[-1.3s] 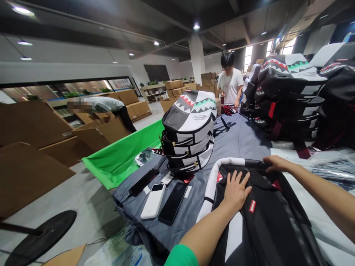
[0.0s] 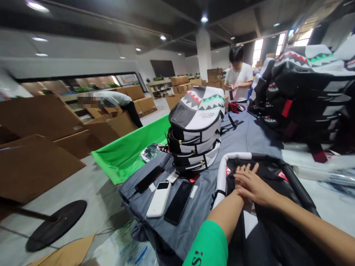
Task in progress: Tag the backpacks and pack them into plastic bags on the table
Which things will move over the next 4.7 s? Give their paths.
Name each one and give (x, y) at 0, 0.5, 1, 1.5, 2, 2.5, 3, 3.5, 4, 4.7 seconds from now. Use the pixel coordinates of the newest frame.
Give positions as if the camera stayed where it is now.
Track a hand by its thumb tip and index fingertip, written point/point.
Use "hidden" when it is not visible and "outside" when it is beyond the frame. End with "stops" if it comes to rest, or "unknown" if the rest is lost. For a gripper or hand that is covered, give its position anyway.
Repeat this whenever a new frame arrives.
black and white shark-mouth backpack: (261, 207) (267, 225) (271, 242) (270, 237) (283, 259) (277, 239) hidden hidden hidden outside
left hand: (254, 176)/(256, 164) outside (268, 242)/(268, 223) (263, 245)/(265, 216) outside/(268, 222) (275, 236)/(267, 201) unknown
right hand: (239, 190)/(234, 179) (250, 200)/(245, 196) outside outside (273, 215)/(270, 200) (318, 205)/(326, 213) (333, 197)/(339, 207) (326, 200)/(337, 214) unknown

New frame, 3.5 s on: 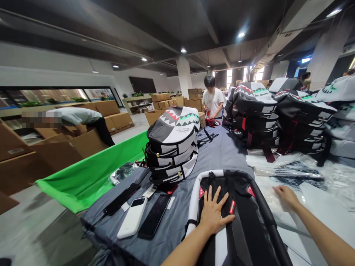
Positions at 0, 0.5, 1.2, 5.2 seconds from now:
clear plastic bag: (300, 188) (292, 195) (270, 213) (230, 228)

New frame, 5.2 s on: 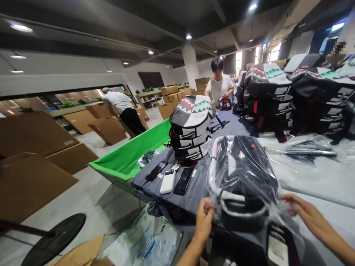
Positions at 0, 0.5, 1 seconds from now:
left hand: (209, 206)/(206, 206) (265, 221)/(258, 215) (269, 227)/(263, 224)
right hand: (289, 206)/(281, 207) (278, 220)/(276, 216) (284, 235)/(273, 236)

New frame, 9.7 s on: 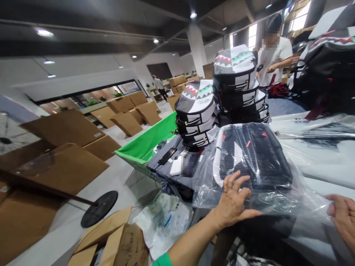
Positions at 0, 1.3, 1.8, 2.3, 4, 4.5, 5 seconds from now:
clear plastic bag: (255, 171) (248, 169) (251, 168) (249, 167) (240, 169) (241, 170) (249, 166)
left hand: (260, 216)/(250, 194) (251, 187)/(243, 188) (251, 188)/(244, 188) (253, 188)/(246, 188) (224, 180)/(219, 183) (226, 181)/(219, 184) (221, 180)/(220, 183)

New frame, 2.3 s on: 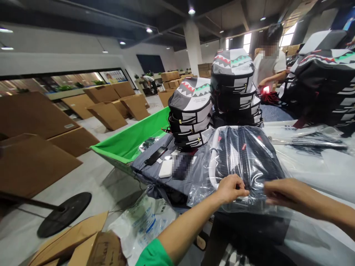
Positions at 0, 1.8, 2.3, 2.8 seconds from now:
clear plastic bag: (244, 171) (233, 172) (234, 174) (244, 171)
left hand: (249, 194)/(242, 193) (221, 185)/(214, 188) (223, 186)/(214, 188) (216, 184)/(215, 187)

